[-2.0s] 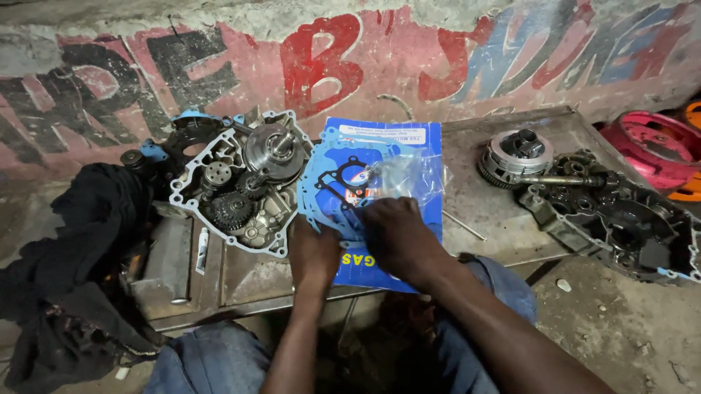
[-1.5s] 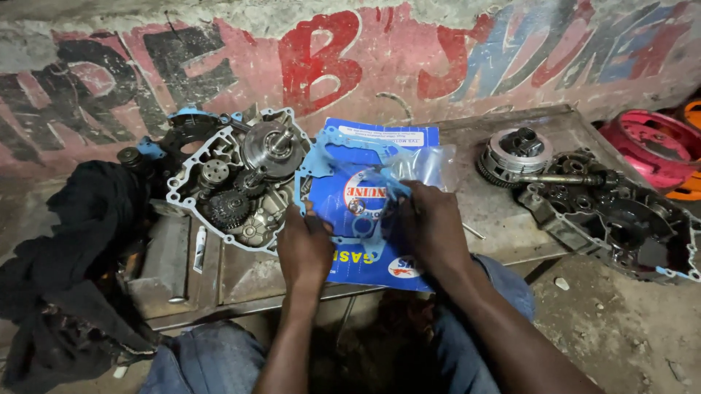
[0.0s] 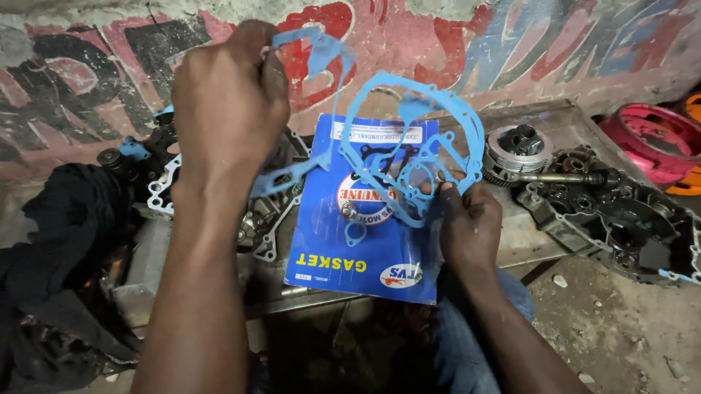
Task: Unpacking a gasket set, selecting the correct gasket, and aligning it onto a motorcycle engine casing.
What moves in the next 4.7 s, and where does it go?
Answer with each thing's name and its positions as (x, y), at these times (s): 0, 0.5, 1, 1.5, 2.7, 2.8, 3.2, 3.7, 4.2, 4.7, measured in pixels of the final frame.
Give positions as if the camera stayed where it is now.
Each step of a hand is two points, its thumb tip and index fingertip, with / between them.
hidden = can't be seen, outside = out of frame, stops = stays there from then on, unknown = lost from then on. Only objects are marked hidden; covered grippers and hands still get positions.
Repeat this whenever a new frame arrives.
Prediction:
large blue crankcase gasket: (287, 112) (237, 90) (223, 147) (212, 153) stops
bunch of blue gaskets: (412, 148) (412, 157) (406, 149) (325, 189) (346, 215) (346, 213) (354, 210) (360, 214) (358, 214) (365, 212)
small black head gasket: (383, 164) (381, 164) (376, 159) (376, 160) (376, 160) (386, 157) (387, 126) (354, 173) (351, 214) (349, 211)
clear plastic wrap: (413, 186) (413, 186) (413, 186) (413, 186) (413, 186) (413, 186) (413, 186) (413, 186) (428, 208) (450, 181)
left hand: (263, 60)/(271, 40) (127, 72)/(135, 76) (131, 150)/(106, 169) (266, 180)/(300, 185) (307, 191)/(294, 185) (308, 193)/(296, 183) (314, 191)/(308, 180) (311, 172)/(310, 171) (337, 203)/(310, 168) (337, 199)/(312, 169)
right hand: (450, 184)/(474, 216) (446, 186)/(447, 204) (445, 181)/(448, 213) (366, 260)/(345, 221) (460, 146)/(485, 132) (425, 135)/(448, 124) (408, 140)/(426, 114) (352, 221)/(348, 211) (451, 197)/(460, 184) (497, 133)/(491, 126)

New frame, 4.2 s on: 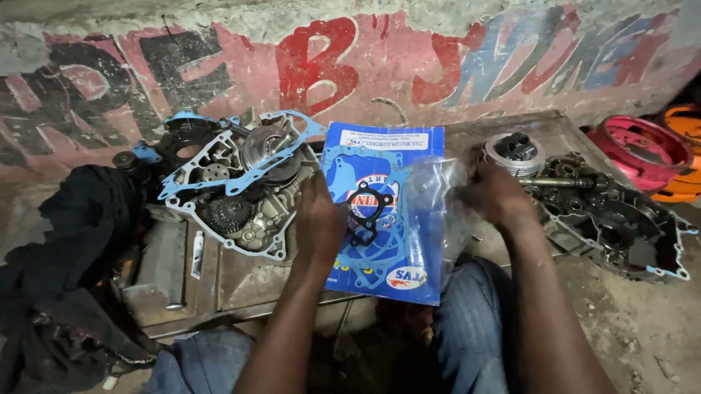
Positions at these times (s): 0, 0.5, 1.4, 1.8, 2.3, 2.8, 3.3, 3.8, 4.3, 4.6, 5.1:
bunch of blue gaskets: (365, 217) (371, 215) (373, 217) (372, 219) (371, 219) (369, 219) (372, 221) (383, 216) (448, 186) (484, 169) (535, 157)
small black head gasket: (367, 212) (366, 210) (369, 210) (365, 210) (366, 209) (365, 207) (368, 210) (379, 203) (446, 174) (484, 157) (534, 144)
clear plastic wrap: (436, 208) (460, 180) (368, 213) (370, 200) (369, 191) (367, 197) (373, 179) (385, 190) (445, 163) (482, 147) (528, 133)
blue TVS gasket packaging card: (382, 212) (382, 205) (382, 207) (382, 207) (385, 210) (385, 209) (388, 213) (397, 207) (464, 178) (503, 161) (549, 148)
left hand: (345, 206)/(320, 173) (345, 203)/(322, 174) (313, 172)/(328, 189) (329, 196)/(328, 202) (327, 215)/(312, 215) (333, 219)/(319, 218) (326, 211)/(307, 209) (336, 202)/(314, 206) (400, 176)/(387, 178) (427, 156)/(438, 167) (479, 145)/(488, 147)
right hand: (454, 200)/(461, 189) (498, 139)/(492, 133) (389, 200)/(394, 177) (376, 173)/(376, 149) (371, 151)/(363, 144) (377, 223)/(376, 226) (397, 152)/(392, 115) (451, 171)/(449, 175) (497, 163)/(502, 144) (537, 152)/(545, 132) (591, 143)/(593, 120)

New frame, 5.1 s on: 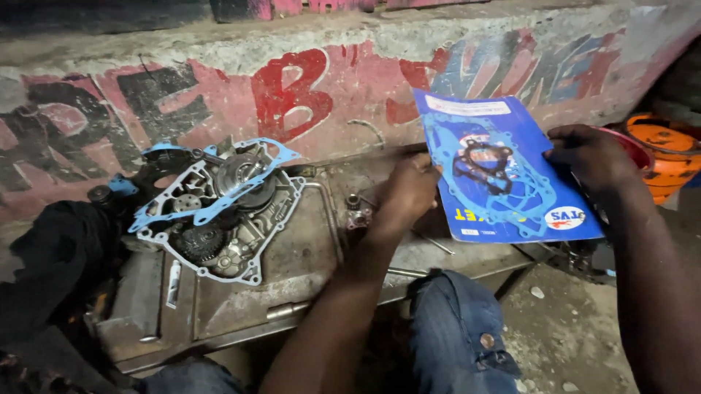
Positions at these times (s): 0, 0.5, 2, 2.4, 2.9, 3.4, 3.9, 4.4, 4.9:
bunch of blue gaskets: (490, 175) (527, 167) (512, 121) (537, 167) (558, 214) (548, 222) (553, 212) stops
small black head gasket: (483, 164) (524, 157) (509, 110) (534, 158) (557, 204) (554, 205) stops
clear plastic wrap: (482, 153) (523, 147) (507, 102) (536, 148) (562, 200) (559, 197) stops
blue TVS gasket packaging card: (502, 166) (540, 162) (523, 115) (548, 162) (568, 212) (574, 209) (562, 209) stops
metal shaft with gear: hidden hidden hidden (682, 131) (662, 125) (547, 135) (373, 152) (325, 200) (326, 214)
left hand: (441, 166)/(450, 166) (476, 156)/(472, 151) (476, 137)/(468, 118) (492, 182)/(488, 164) (518, 221)/(512, 212) (506, 217)/(499, 207) (369, 233)/(366, 229) (323, 227)/(316, 229) (324, 226)/(319, 231)
right hand: (546, 158)/(546, 137) (597, 157)/(598, 132) (545, 184)/(554, 168) (648, 147)/(645, 150) (633, 132)/(654, 145) (517, 151)/(518, 144) (364, 189)/(360, 168) (322, 204)/(324, 205) (329, 210)/(333, 214)

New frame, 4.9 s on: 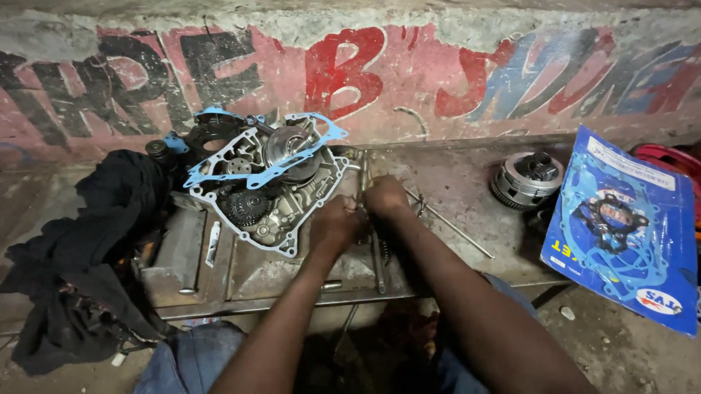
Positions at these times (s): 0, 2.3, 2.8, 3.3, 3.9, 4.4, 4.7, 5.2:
large blue crankcase gasket: (267, 152) (267, 152) (267, 152) (267, 152) (271, 160) (262, 162) (254, 146) (264, 133)
metal shaft with gear: (366, 197) (366, 220) (361, 214) stops
right hand: (369, 194)/(372, 198) (364, 193)/(368, 192) (373, 182)/(380, 180) (364, 173)/(361, 181) (344, 134)/(342, 133) (347, 130)/(343, 123) (339, 133)/(337, 117) (357, 138)/(350, 117)

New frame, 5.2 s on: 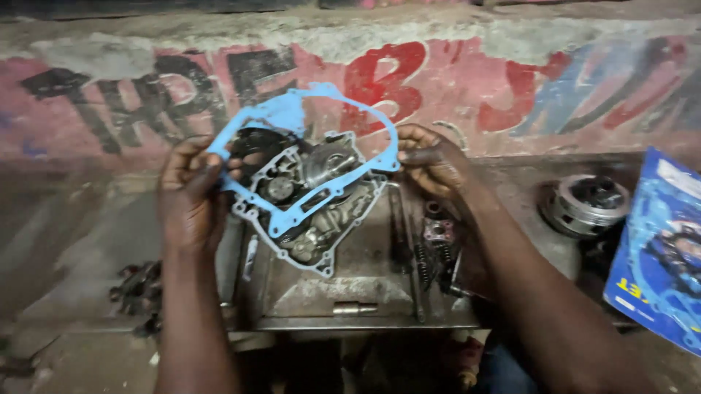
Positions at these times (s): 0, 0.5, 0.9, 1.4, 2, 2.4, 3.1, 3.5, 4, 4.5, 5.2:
large blue crankcase gasket: (301, 153) (289, 150) (300, 137) (256, 145) (339, 184) (333, 200) (316, 201) (308, 198) stops
left hand: (215, 157)/(204, 143) (193, 154)/(191, 130) (221, 135)/(218, 95) (328, 140)/(291, 79) (217, 167)/(205, 166) (252, 184)/(242, 181) (237, 180)/(235, 181) (227, 210)/(230, 209) (218, 179)/(217, 185) (282, 131)/(285, 135) (243, 186)/(241, 181)
right hand: (395, 158)/(388, 136) (394, 146)/(385, 128) (389, 136)/(395, 108) (341, 176)/(337, 145) (385, 134)/(380, 136) (371, 138)/(375, 153) (389, 164)/(386, 157) (380, 167)/(378, 159) (375, 165)/(374, 156) (369, 167)/(368, 158) (375, 176)/(372, 170)

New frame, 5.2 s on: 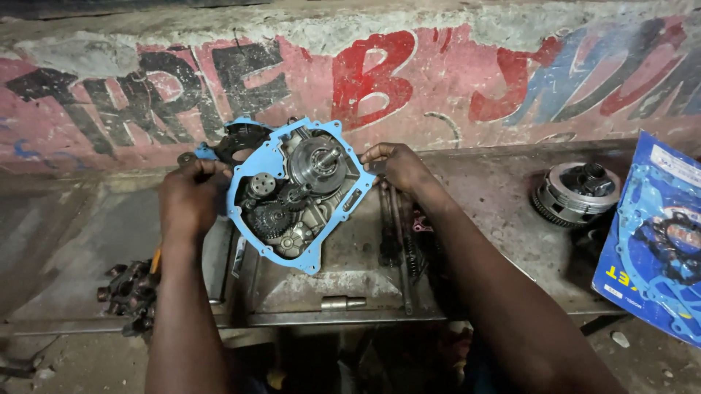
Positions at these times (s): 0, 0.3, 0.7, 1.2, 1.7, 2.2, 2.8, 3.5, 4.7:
left hand: (230, 178)/(228, 174) (213, 201)/(215, 199) (221, 200)/(220, 202) (215, 203)/(215, 206) (218, 209)/(211, 207) (219, 208)/(213, 206) (213, 207)/(210, 202) (213, 207)/(209, 205) (216, 203)/(216, 198)
right hand: (366, 166)/(363, 160) (368, 164)/(364, 159) (370, 166)/(367, 162) (374, 159)/(369, 156) (357, 209)/(350, 198) (333, 241)/(325, 232) (329, 238)/(322, 232) (326, 237)/(319, 233) (269, 258)/(271, 241)

